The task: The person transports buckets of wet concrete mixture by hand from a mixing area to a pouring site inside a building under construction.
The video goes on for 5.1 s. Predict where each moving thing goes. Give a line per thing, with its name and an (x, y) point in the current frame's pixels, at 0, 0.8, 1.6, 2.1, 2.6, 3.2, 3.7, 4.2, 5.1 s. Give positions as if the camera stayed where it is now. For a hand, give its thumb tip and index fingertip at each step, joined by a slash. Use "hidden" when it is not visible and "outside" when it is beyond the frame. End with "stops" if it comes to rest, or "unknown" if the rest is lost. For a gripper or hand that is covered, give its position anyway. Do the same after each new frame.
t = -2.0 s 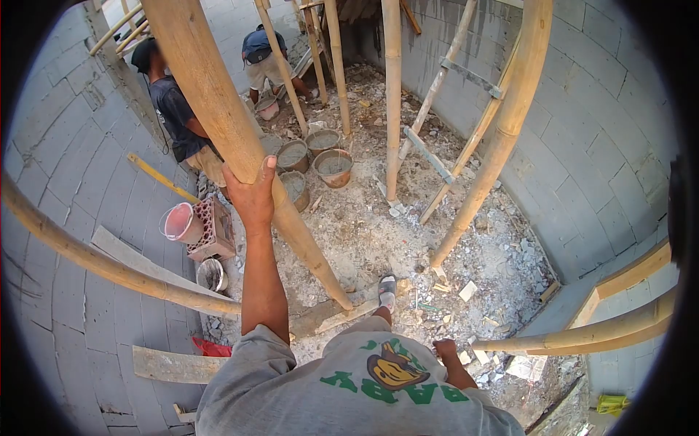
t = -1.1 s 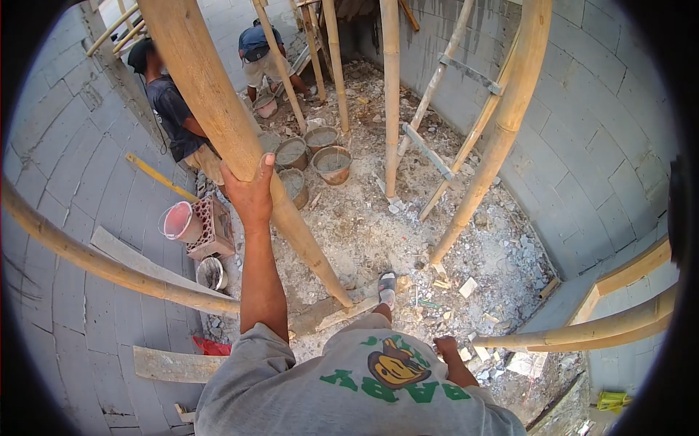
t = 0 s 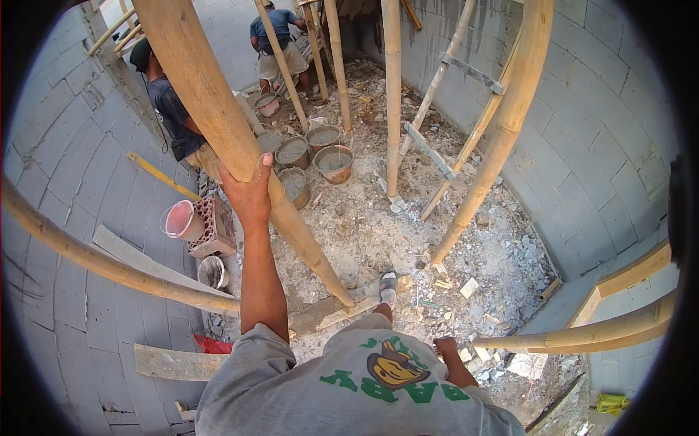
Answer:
right hand: (435, 340)/(435, 345) (435, 338)/(435, 344) (433, 340)/(435, 344) (436, 333)/(436, 337) (437, 350)/(438, 351) (435, 361)/(437, 359) (413, 346)/(414, 351) (413, 360)/(417, 361) (415, 366)/(420, 361)

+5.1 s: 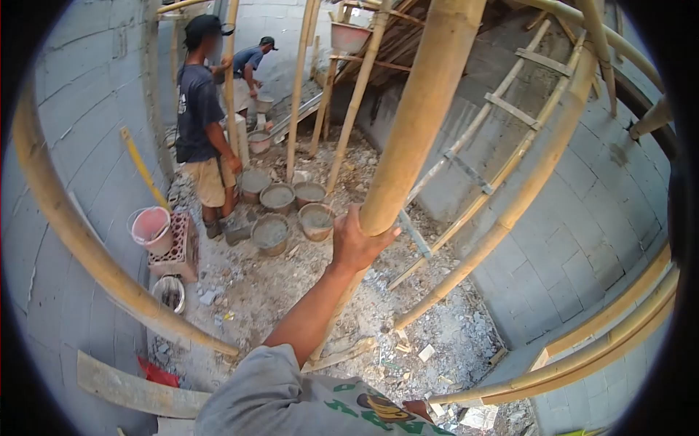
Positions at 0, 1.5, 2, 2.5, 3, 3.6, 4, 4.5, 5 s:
right hand: (403, 411)/(406, 407) (395, 399)/(394, 399) (396, 399)/(394, 398) (395, 397)/(393, 398) stops

